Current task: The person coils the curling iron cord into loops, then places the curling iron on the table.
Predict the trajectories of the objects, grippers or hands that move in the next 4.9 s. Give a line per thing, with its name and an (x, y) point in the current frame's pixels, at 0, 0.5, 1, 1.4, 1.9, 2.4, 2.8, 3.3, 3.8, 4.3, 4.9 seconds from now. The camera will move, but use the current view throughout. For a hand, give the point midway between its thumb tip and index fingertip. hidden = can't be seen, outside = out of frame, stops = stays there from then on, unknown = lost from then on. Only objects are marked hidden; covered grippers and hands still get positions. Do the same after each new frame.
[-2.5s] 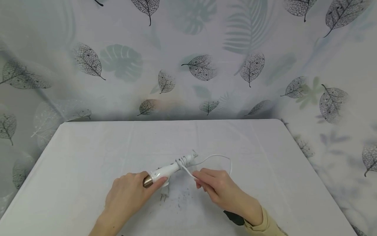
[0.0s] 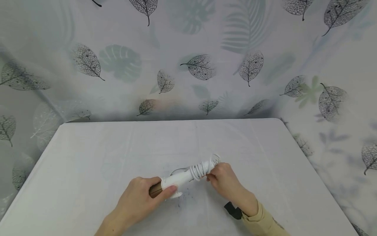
white curling iron with cord: (181, 178) (186, 188) (189, 191) (192, 199) (190, 202) (188, 204) (187, 202) (181, 191) (174, 183) (168, 178) (166, 173)
left hand: (167, 194) (169, 201) (172, 204) (174, 210) (171, 212) (170, 213) (169, 211) (167, 203) (164, 197) (157, 192) (156, 188)
right hand: (208, 176) (200, 175) (199, 177) (197, 177) (202, 174) (204, 173) (205, 172) (204, 170) (198, 177) (200, 177) (195, 179)

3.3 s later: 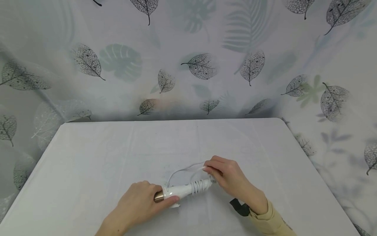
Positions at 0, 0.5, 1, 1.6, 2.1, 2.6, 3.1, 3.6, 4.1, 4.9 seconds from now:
white curling iron with cord: (181, 191) (175, 183) (169, 178) (166, 173) (169, 174) (170, 176) (166, 170) (164, 163) (170, 166) (182, 182)
left hand: (168, 203) (164, 197) (158, 192) (157, 189) (159, 190) (161, 191) (158, 186) (154, 180) (159, 183) (169, 197)
right hand: (205, 170) (199, 177) (201, 177) (196, 180) (194, 184) (193, 189) (194, 188) (200, 178) (199, 178) (203, 175)

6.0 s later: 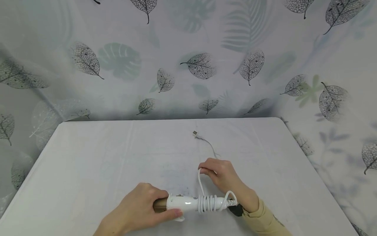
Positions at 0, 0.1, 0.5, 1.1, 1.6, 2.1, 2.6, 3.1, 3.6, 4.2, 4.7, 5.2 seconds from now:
white curling iron with cord: (190, 204) (190, 204) (189, 205) (188, 206) (186, 204) (173, 182) (165, 170) (159, 162) (168, 168) (179, 178) (186, 192) (190, 208)
left hand: (171, 214) (171, 213) (171, 214) (171, 214) (172, 213) (165, 196) (155, 185) (147, 179) (156, 184) (166, 192) (168, 203) (170, 216)
right hand: (200, 170) (201, 169) (203, 169) (201, 170) (200, 173) (199, 178) (195, 180) (192, 187) (191, 188) (197, 181) (200, 171) (202, 170)

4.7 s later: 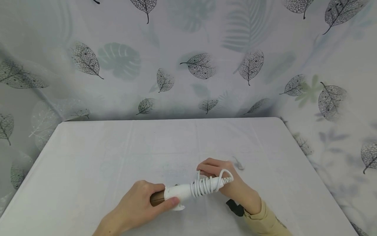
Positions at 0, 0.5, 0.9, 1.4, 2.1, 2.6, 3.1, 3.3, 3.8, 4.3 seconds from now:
white curling iron with cord: (186, 191) (190, 208) (190, 209) (185, 202) (172, 181) (166, 171) (165, 168) (163, 162) (163, 163) (168, 166)
left hand: (168, 203) (170, 215) (171, 217) (171, 212) (162, 196) (157, 187) (154, 183) (153, 179) (154, 179) (156, 182)
right hand: (199, 171) (202, 170) (206, 168) (205, 170) (199, 181) (195, 184) (195, 183) (195, 181) (196, 186) (197, 184)

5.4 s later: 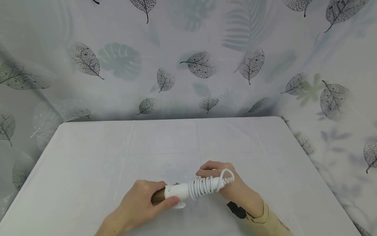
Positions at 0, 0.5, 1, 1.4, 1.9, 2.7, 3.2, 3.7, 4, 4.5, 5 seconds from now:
white curling iron with cord: (186, 190) (191, 202) (192, 209) (191, 209) (185, 196) (182, 191) (178, 180) (174, 171) (172, 170) (175, 171) (179, 180)
left hand: (169, 201) (174, 211) (174, 215) (173, 216) (172, 207) (170, 202) (168, 194) (163, 187) (162, 186) (164, 187) (167, 192)
right hand: (202, 175) (199, 175) (201, 175) (203, 174) (204, 173) (199, 184) (195, 189) (191, 186) (191, 187) (193, 190) (194, 187)

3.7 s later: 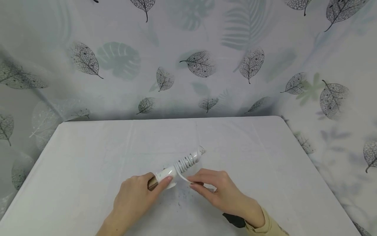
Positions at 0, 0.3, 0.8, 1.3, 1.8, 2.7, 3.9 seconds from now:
white curling iron with cord: (173, 170) (171, 170) (174, 171) (178, 179) (188, 205) (189, 212) (185, 199)
left hand: (163, 187) (162, 185) (164, 187) (166, 192) (168, 212) (173, 220) (175, 206)

